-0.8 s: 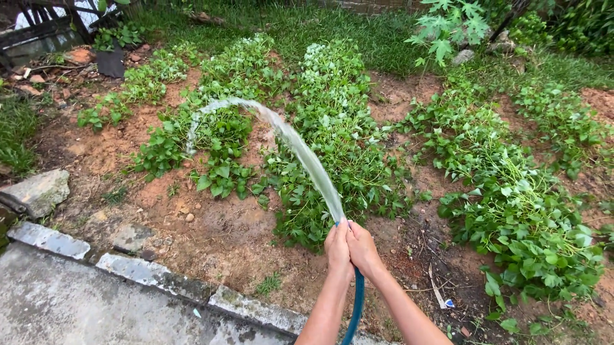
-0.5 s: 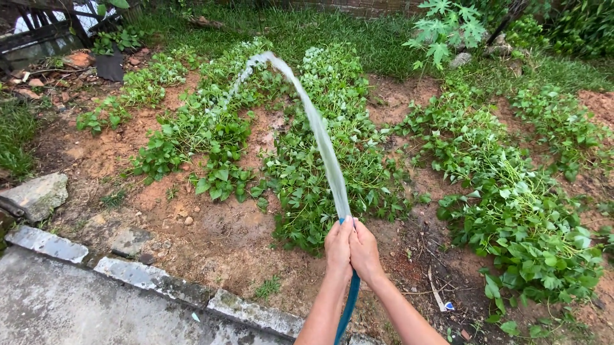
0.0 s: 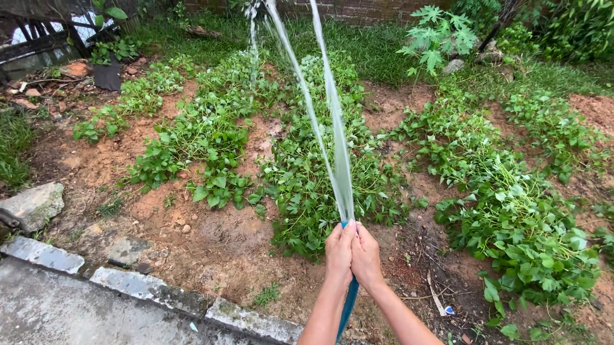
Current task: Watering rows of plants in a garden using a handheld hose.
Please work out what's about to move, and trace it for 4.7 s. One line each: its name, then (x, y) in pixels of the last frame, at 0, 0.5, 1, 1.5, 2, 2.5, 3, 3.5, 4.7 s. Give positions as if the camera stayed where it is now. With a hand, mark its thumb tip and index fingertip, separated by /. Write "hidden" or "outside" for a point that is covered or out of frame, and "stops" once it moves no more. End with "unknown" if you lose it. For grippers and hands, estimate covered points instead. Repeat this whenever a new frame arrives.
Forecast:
blue garden hose: (349, 301) (354, 299) (359, 297) (363, 296) (369, 296) (372, 300) (386, 307) (385, 317) (393, 321)
left hand: (350, 224)/(356, 226) (354, 223)/(360, 227) (356, 222)/(363, 226) (357, 223)/(363, 226) (347, 225)/(354, 231) (356, 229)/(363, 236) (388, 238)/(393, 246) (393, 245)/(398, 252) (402, 250)/(407, 257)
right hand: (352, 230)/(345, 228) (356, 231)/(350, 230) (358, 229)/(352, 226) (359, 229)/(354, 229) (353, 231)/(350, 235) (362, 236)/(360, 239) (391, 246)/(387, 245) (394, 252)/(388, 254) (405, 258)/(400, 256)

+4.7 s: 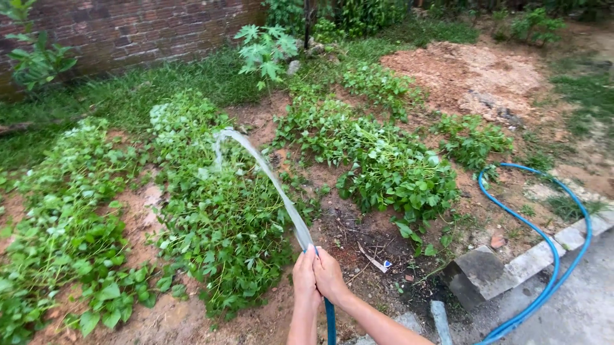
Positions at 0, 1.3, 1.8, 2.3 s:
blue garden hose: (330, 314) (412, 327) (406, 318) (403, 311)
left hand: (309, 249)/(315, 252) (429, 262)/(433, 267) (425, 262)/(428, 269) (418, 259)/(421, 265)
right hand: (313, 254)/(309, 255) (428, 266)/(417, 266) (424, 266)/(412, 265) (417, 264)/(406, 261)

